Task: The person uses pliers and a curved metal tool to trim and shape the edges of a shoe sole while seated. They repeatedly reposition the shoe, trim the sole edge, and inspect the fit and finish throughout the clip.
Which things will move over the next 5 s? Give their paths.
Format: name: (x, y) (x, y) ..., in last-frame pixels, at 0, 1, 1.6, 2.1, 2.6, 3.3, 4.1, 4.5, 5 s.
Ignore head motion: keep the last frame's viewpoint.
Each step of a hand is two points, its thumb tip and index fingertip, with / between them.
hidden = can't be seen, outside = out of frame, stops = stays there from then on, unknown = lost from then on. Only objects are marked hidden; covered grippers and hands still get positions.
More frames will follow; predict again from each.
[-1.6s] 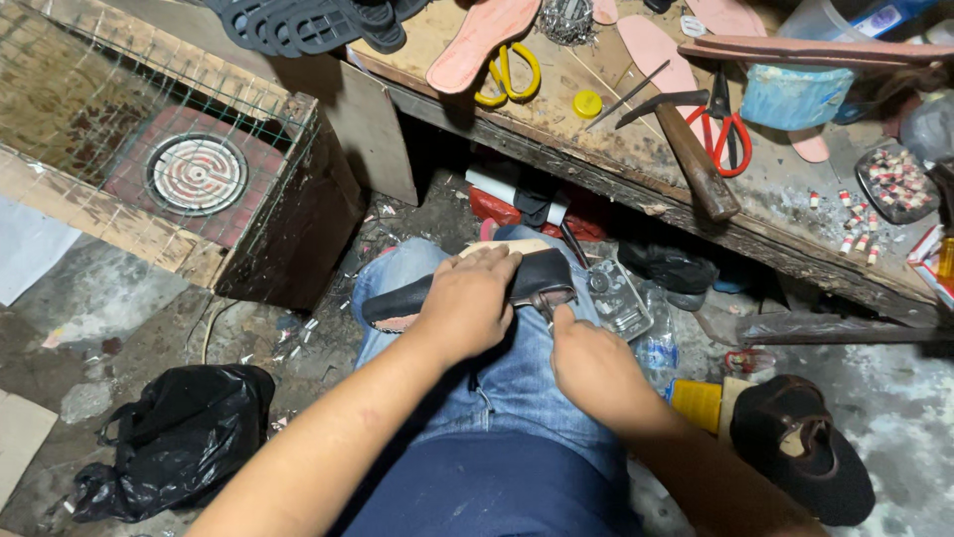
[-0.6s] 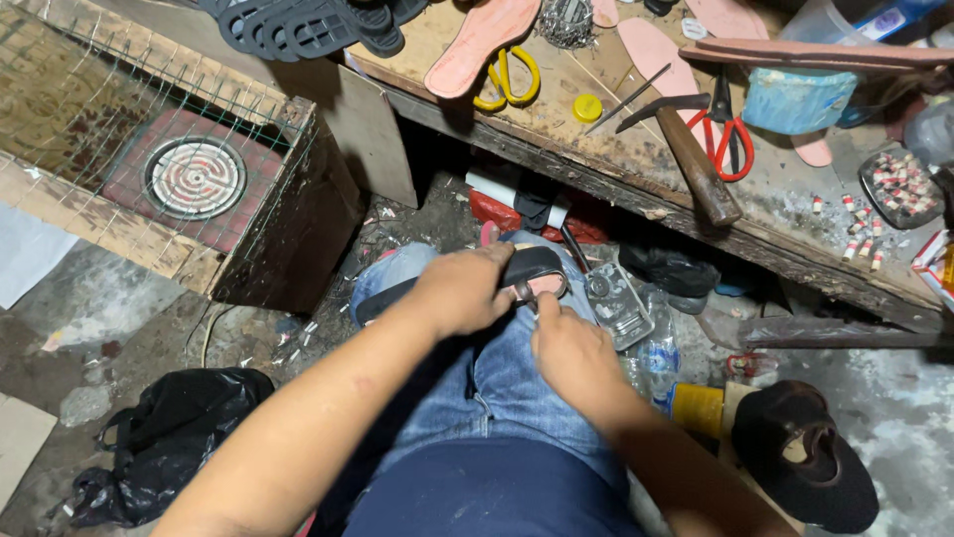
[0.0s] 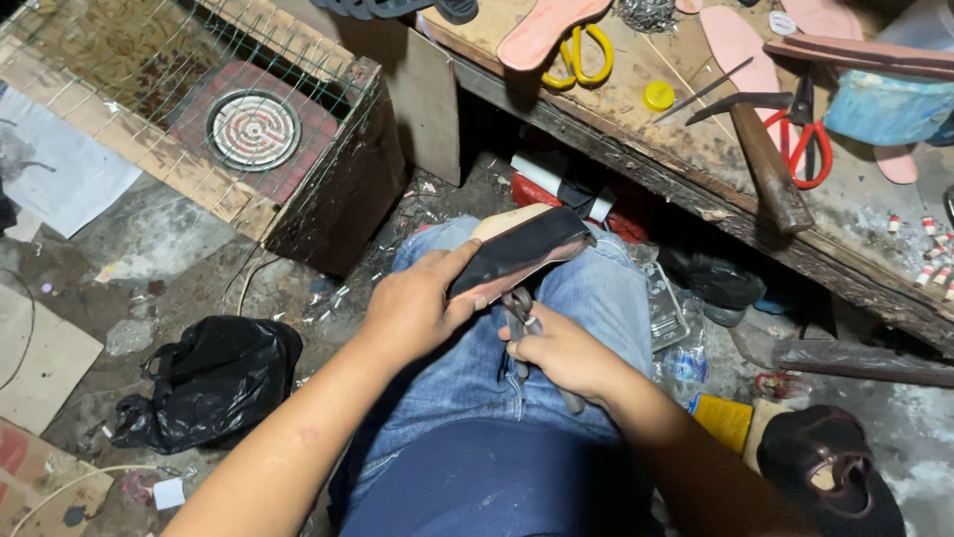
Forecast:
black shoe on a wooden last: (499, 260) (498, 263) (499, 257) (509, 260) (511, 258) (512, 256) (515, 252) stops
grey-handled pliers: (525, 324) (519, 309) (511, 303) (510, 302) (513, 302) (511, 298) (520, 292) (526, 287) (544, 283)
left hand: (476, 304)/(473, 242) (489, 318)/(491, 259) (492, 300)/(494, 249) (489, 286)/(489, 248) (491, 286)/(502, 247) (495, 279)/(507, 244) (507, 273)/(517, 234) (512, 271)/(519, 229) (518, 272)/(516, 228)
right hand: (514, 345)/(501, 319) (530, 343)/(529, 315) (513, 319)/(521, 296) (524, 328)/(521, 304) (522, 331)/(521, 303) (527, 326)/(532, 304) (544, 312)/(545, 295) (553, 312)/(550, 289) (547, 309)/(557, 297)

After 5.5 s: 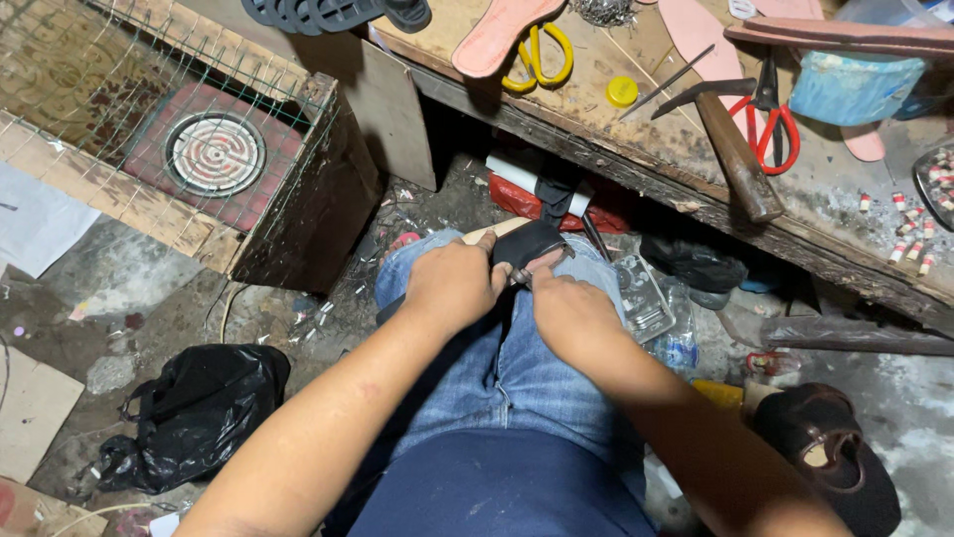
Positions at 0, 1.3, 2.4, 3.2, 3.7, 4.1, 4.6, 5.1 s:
black shoe on a wooden last: (496, 252) (505, 251) (490, 303) (494, 297) (495, 293) (505, 288) (497, 288) (494, 286)
grey-handled pliers: (525, 280) (559, 396) stops
wooden-handled hammer with curved head: (730, 148) (726, 136) (598, 306) (599, 319) (612, 317) (517, 316) (554, 305) (543, 312)
left hand: (505, 271)/(488, 235) (515, 273)/(485, 241) (466, 317)/(465, 297) (466, 314)/(467, 297) (469, 312)/(465, 296) (476, 316)/(461, 289) (465, 310)/(462, 297) (466, 309)/(465, 296)
right hand: (557, 290)/(557, 281) (679, 195)/(724, 152) (594, 336)/(604, 309) (601, 359)/(614, 338) (572, 355)/(588, 340) (538, 362)/(564, 348) (555, 345)/(579, 332) (541, 345)/(560, 330)

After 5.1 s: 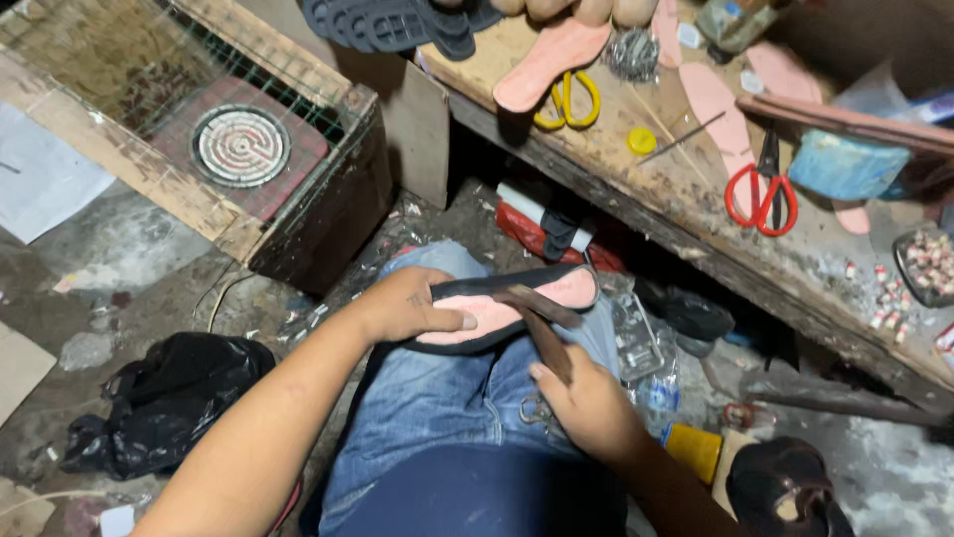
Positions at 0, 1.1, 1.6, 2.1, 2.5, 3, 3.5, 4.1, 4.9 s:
black shoe on a wooden last: (498, 307) (486, 289) (489, 298) (500, 304) (495, 294) (494, 292) (488, 289) (452, 268) (472, 314)
wooden-handled hammer with curved head: (546, 337) (546, 305) (564, 335) (514, 347) (543, 343) (543, 343) (546, 332) (709, 191) (713, 211)
left hand: (469, 326)/(468, 313) (465, 330)/(457, 268) (465, 354)/(448, 280) (463, 359)/(442, 282) (461, 354)/(452, 291) (455, 355)/(448, 293) (456, 344)/(443, 291) (427, 310)/(424, 277) (435, 284)/(492, 293)
right hand: (537, 370)/(556, 358) (548, 351)/(557, 304) (571, 382)/(584, 322) (537, 398)/(534, 335) (550, 384)/(562, 336) (546, 388)/(556, 338) (555, 374)/(561, 340) (699, 229)/(720, 186) (528, 325)/(513, 305)

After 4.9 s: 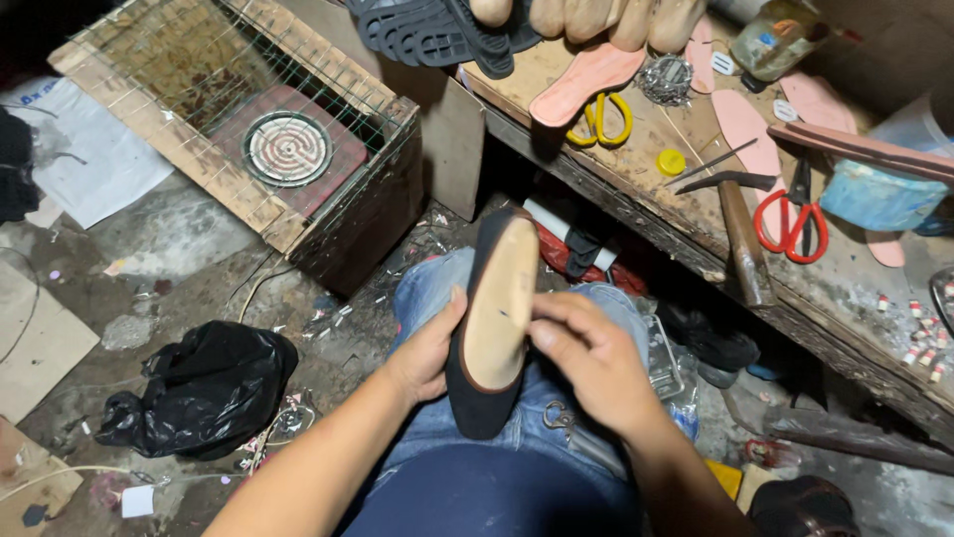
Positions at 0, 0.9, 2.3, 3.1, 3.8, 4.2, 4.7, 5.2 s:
black shoe on a wooden last: (493, 321) (517, 349) (450, 276) (467, 336) (443, 337) (455, 279) stops
grey-handled pliers: (587, 437) (587, 437) (587, 437) (587, 437) (591, 431) (570, 391) (482, 347) (494, 353)
left hand: (459, 289)/(514, 303) (487, 325)/(535, 350) (399, 242)/(473, 243) (361, 255)/(449, 233) (384, 226)/(413, 251) (438, 197)/(447, 199) (455, 207)/(463, 208) (463, 225)/(470, 219)
right hand: (548, 334)/(535, 314) (579, 285)/(566, 237) (521, 342)/(502, 321) (545, 445)/(469, 384) (591, 460)/(615, 413) (557, 409)/(527, 376) (498, 335)/(445, 330) (504, 345)/(458, 348)

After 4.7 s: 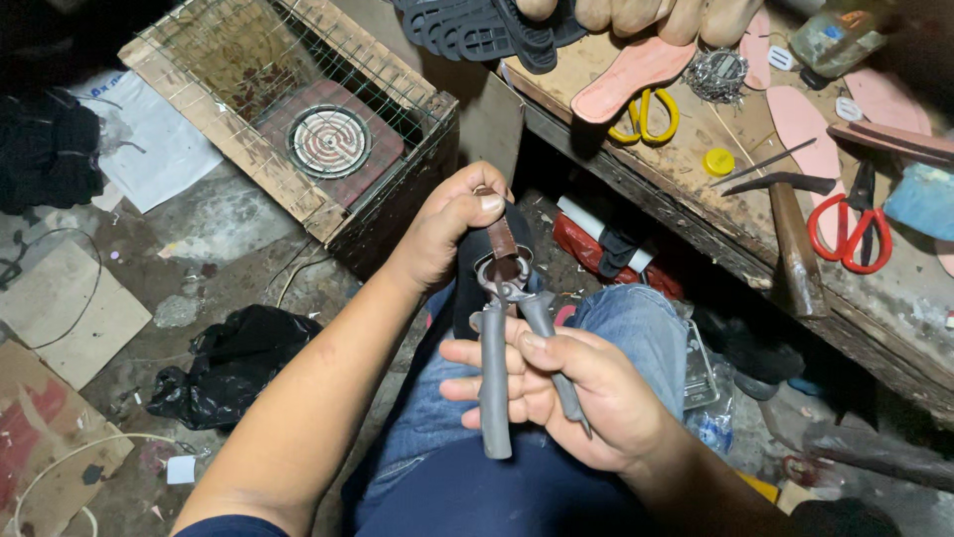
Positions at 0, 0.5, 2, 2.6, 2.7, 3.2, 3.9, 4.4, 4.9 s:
black shoe on a wooden last: (489, 268) (490, 272) (520, 327) (522, 366) (522, 367) (517, 370) (537, 287) (537, 303) (522, 302)
grey-handled pliers: (516, 343) (527, 350) (671, 166) stops
wooden-handled hammer with curved head: (793, 240) (793, 240) (793, 240) (793, 240) (793, 240) (793, 240) (793, 232) (728, 280) (584, 301)
left hand: (491, 202)/(499, 204) (498, 220)/(506, 215) (519, 250)/(557, 252) (554, 300)/(548, 236) (555, 307)/(544, 245) (548, 304)/(533, 249) (474, 249)/(480, 231) (462, 227)/(495, 250) (466, 232)/(489, 256)
right hand: (530, 333)/(477, 325) (536, 343)/(489, 343) (552, 293)/(531, 202) (533, 292)/(530, 260) (528, 299)/(526, 267) (520, 297)/(518, 274) (767, 262)/(827, 234) (684, 311)/(698, 299) (588, 353)/(592, 348)

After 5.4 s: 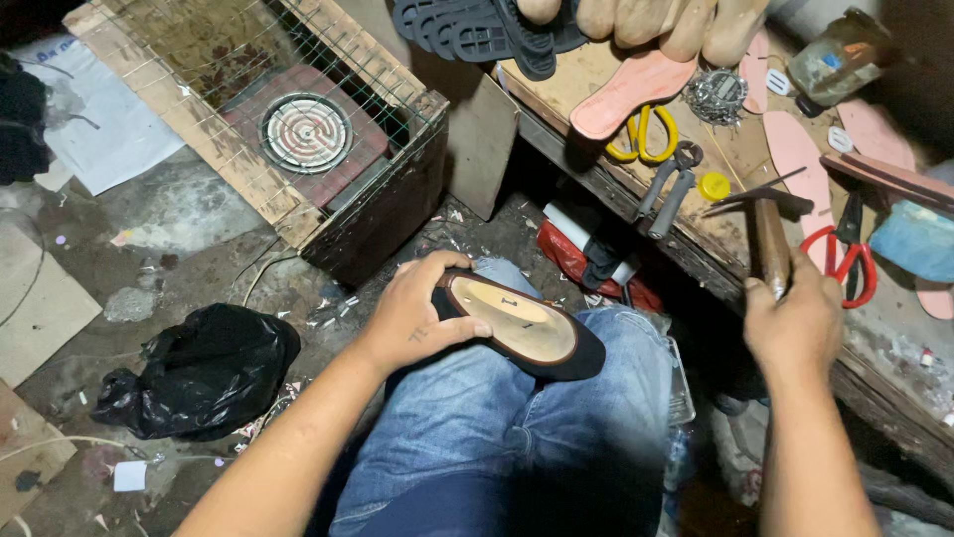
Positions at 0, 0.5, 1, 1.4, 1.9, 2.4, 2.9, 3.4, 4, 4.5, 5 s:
black shoe on a wooden last: (520, 322) (516, 311) (512, 332) (579, 378) (581, 377) (542, 381) (469, 259) (195, 254) (279, 156) stops
left hand: (483, 331)/(464, 264) (446, 256)/(462, 245) (511, 344)/(467, 273) (592, 433)/(552, 309) (584, 395)/(590, 302) (498, 299)/(551, 303) (446, 279)/(503, 276) (249, 245)/(180, 251) (269, 183)/(237, 173) (260, 173)/(234, 179) (258, 175)/(238, 177)
right hand: (752, 286)/(799, 250) (598, 360)/(612, 292) (514, 422)/(550, 370) (649, 369)/(620, 309) (651, 351)/(636, 309) (588, 312)/(580, 302) (602, 317)/(612, 298) (637, 331)/(643, 320) (637, 343)/(645, 329) (635, 344)/(642, 330) (697, 277)/(674, 279)

